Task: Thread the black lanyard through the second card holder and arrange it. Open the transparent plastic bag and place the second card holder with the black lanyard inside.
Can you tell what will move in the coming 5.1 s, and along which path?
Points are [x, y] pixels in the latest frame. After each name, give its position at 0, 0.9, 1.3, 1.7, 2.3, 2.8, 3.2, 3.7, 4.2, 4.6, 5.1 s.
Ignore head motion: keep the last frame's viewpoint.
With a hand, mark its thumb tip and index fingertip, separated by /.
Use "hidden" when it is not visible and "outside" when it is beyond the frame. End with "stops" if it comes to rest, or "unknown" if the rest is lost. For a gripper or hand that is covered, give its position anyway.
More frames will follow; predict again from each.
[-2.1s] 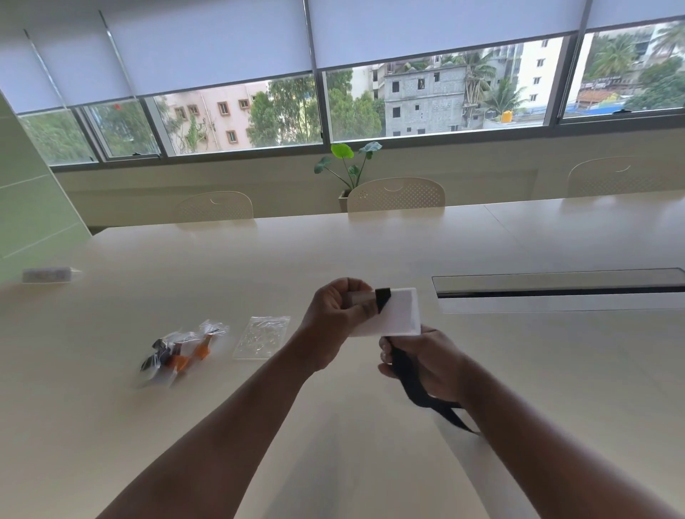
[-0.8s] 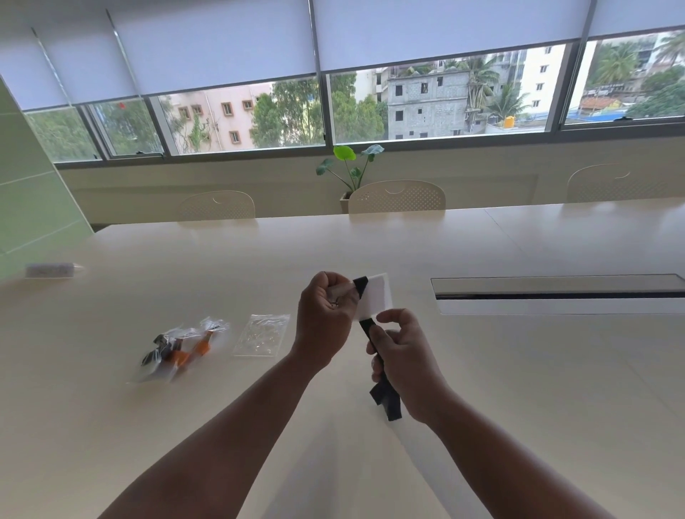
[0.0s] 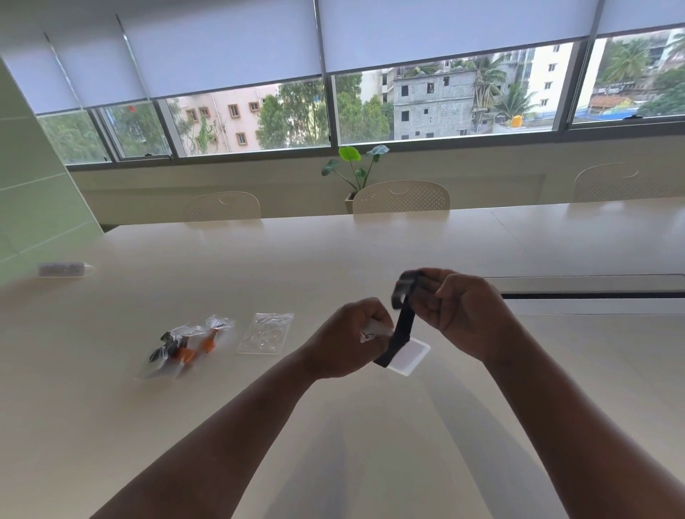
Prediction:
white card holder with black lanyard: [397, 350] [376, 304] [371, 303] [359, 306] [390, 359] [399, 361] [386, 334] [417, 342] [445, 358] [441, 354] [434, 353]
left hand: [384, 338]/[386, 330] [366, 299]/[369, 287] [359, 297]/[363, 284] [348, 305]/[353, 293] [377, 346]/[388, 338] [396, 344]/[399, 331] [380, 325]/[381, 316] [401, 343]/[403, 336] [424, 350]/[424, 339] [426, 356]/[429, 340] [424, 356]/[424, 335]
right hand: [435, 305]/[408, 282] [378, 336]/[373, 333] [372, 336]/[366, 339] [370, 341]/[366, 338] [395, 322]/[393, 329] [400, 348]/[398, 341] [408, 325]/[385, 330] [424, 343]/[417, 333] [452, 347]/[454, 326] [451, 349]/[451, 329] [444, 347]/[445, 332]

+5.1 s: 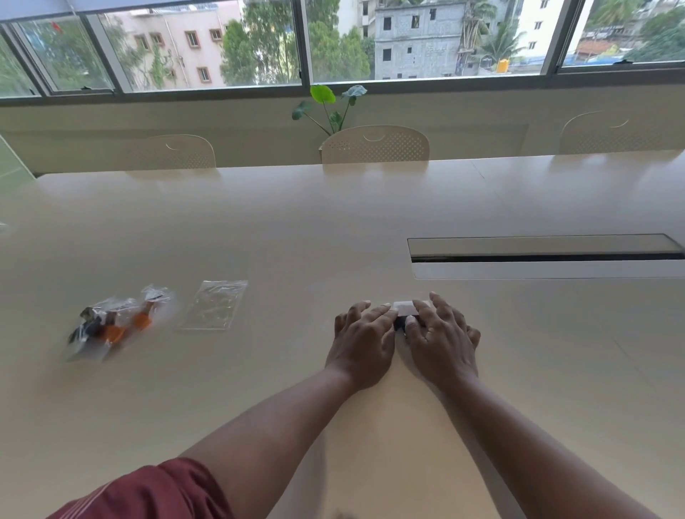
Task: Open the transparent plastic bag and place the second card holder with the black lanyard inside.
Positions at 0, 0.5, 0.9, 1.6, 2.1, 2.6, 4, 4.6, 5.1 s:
white card holder with black lanyard: [404, 322] [407, 322] [433, 327] stops
transparent plastic zip bag: [214, 305] [214, 305] [214, 305] [215, 303] [261, 327] [299, 331] [301, 314] [305, 315] [305, 321]
left hand: [391, 330]/[393, 305] [374, 327]/[376, 308] [281, 327]/[279, 308] [224, 318]/[230, 315] [254, 340]/[264, 327] [306, 340]/[312, 319] [303, 346]/[314, 315] [299, 345]/[310, 323] [300, 350]/[307, 334]
right hand: [413, 320]/[416, 302] [412, 321]/[418, 305] [351, 327]/[356, 309] [263, 327]/[276, 310] [292, 331]/[313, 326] [321, 349]/[320, 342] [316, 344]/[314, 345] [320, 335]/[316, 341] [306, 341]/[305, 348]

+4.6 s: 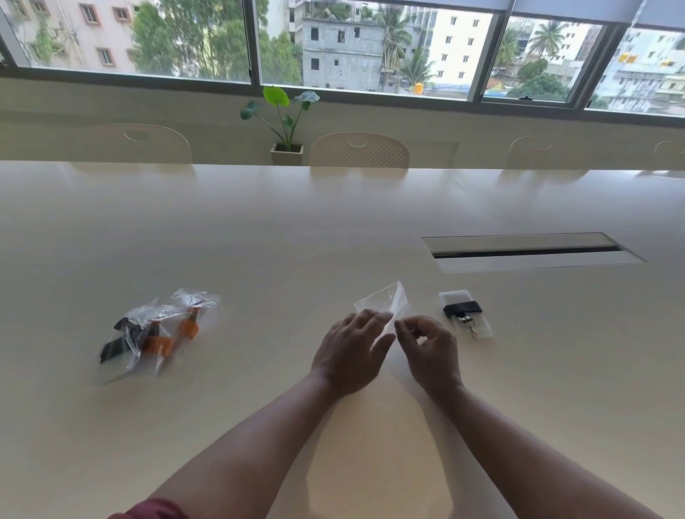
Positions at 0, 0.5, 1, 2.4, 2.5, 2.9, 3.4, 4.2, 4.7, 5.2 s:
transparent plastic zip bag: [382, 307] [388, 313] [388, 312] [367, 313] [366, 315] [370, 319] [378, 308] [384, 314] [384, 315] [395, 322]
left hand: [389, 335]/[389, 315] [389, 340]/[388, 326] [382, 333]/[386, 328] [376, 327]/[373, 341] [375, 331]/[372, 344] [372, 332]/[363, 341] [377, 329]/[368, 335] [365, 328]/[357, 333] [375, 343]/[369, 313] [367, 314]/[367, 320]
right hand: [398, 325]/[398, 330] [397, 330]/[394, 337] [393, 327]/[395, 335] [386, 331]/[385, 341] [388, 333]/[387, 343] [393, 336]/[401, 348] [385, 335]/[397, 342] [405, 331]/[407, 334] [406, 328]/[404, 323] [414, 320]/[408, 326]

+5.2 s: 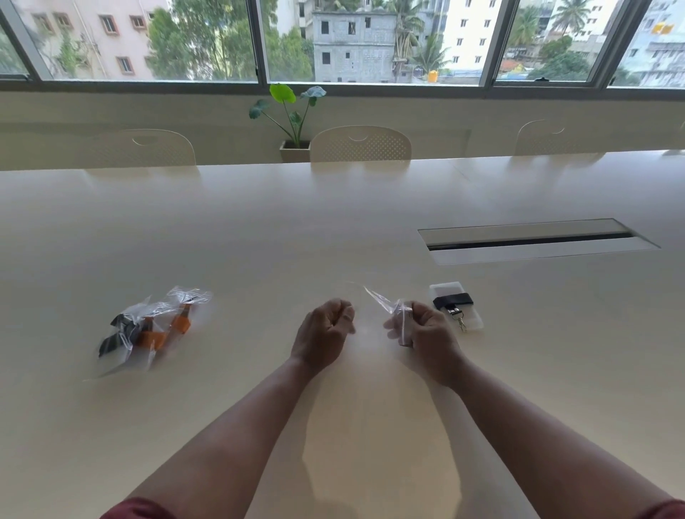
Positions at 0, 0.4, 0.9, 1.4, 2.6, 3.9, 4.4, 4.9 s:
white card holder with black lanyard: [456, 305] [456, 305] [456, 305] [456, 305] [446, 305] [439, 296] [433, 293] [434, 291]
transparent plastic zip bag: [375, 316] [378, 311] [372, 313] [371, 308] [412, 300] [433, 306] [432, 310] [432, 315]
left hand: [349, 308]/[351, 314] [348, 313]/[348, 326] [343, 319]/[346, 331] [362, 314]/[338, 296] [433, 324]/[408, 295] [454, 286]/[456, 292] [451, 284]/[455, 284] [456, 292]/[457, 290]
right hand: [397, 313]/[390, 319] [404, 321]/[414, 313] [391, 334]/[387, 307] [392, 338]/[388, 309] [463, 288]/[458, 278] [445, 287]/[454, 277] [444, 294]/[425, 293] [437, 294]/[428, 293]

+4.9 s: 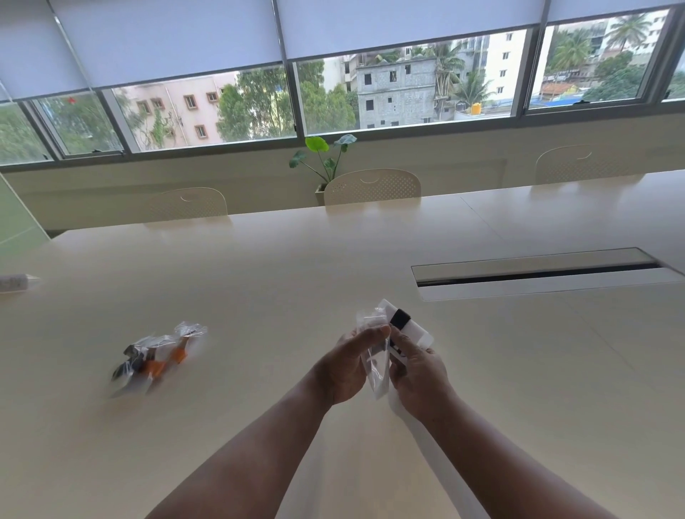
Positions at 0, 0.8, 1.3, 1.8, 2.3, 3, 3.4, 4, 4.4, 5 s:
white card holder with black lanyard: [401, 327] [404, 310] [386, 334] [375, 342] [372, 348] [370, 350] [373, 346] [367, 346] [368, 359] [346, 381]
transparent plastic zip bag: [374, 351] [356, 340] [355, 343] [355, 350] [357, 357] [357, 358] [359, 352] [363, 350] [368, 359] [343, 384]
left hand: [391, 330]/[404, 327] [372, 373]/[348, 332] [370, 377]/[348, 330] [380, 382]/[356, 330] [380, 383]/[357, 338] [382, 382]/[358, 326] [383, 374]/[356, 334] [379, 374]/[357, 333] [386, 377]/[363, 335] [377, 367]/[351, 325]
right hand: [391, 331]/[390, 329] [401, 314]/[409, 307] [388, 334]/[392, 327] [373, 339]/[381, 328] [365, 350]/[377, 338] [365, 350]/[377, 340] [371, 346]/[381, 337] [371, 333]/[371, 336] [365, 357]/[361, 355] [363, 353]/[358, 347]

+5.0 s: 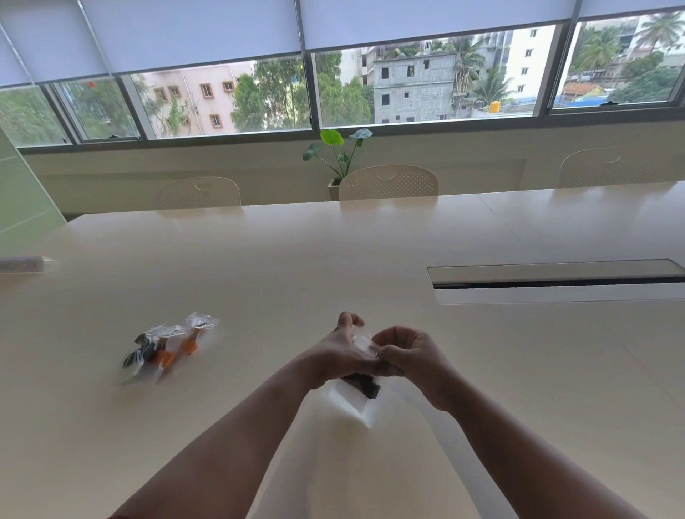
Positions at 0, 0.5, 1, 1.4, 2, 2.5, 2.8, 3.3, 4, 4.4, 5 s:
white card holder with black lanyard: [361, 385] [367, 404] [365, 403] [363, 407] [366, 411] [366, 412] [366, 411] [366, 415] [369, 413] [372, 403] [374, 398]
transparent plastic zip bag: [356, 387] [362, 404] [363, 402] [362, 406] [368, 411] [368, 411] [369, 410] [368, 412] [371, 410] [371, 399] [374, 394]
left hand: [393, 372]/[367, 326] [365, 364]/[362, 359] [356, 364]/[352, 365] [365, 363]/[364, 361] [374, 369]/[371, 372] [375, 368]/[371, 372] [375, 370]/[370, 372] [375, 372]/[370, 376] [374, 370]/[371, 372] [362, 366]/[359, 354] [361, 360]/[356, 362]
right hand: [378, 356]/[373, 349] [372, 368]/[370, 366] [381, 364]/[381, 359] [377, 369]/[380, 374] [379, 370]/[383, 375] [381, 369]/[384, 372] [377, 368]/[382, 373] [376, 372]/[378, 377] [380, 365]/[382, 375] [391, 361]/[395, 369] [395, 357]/[398, 365]

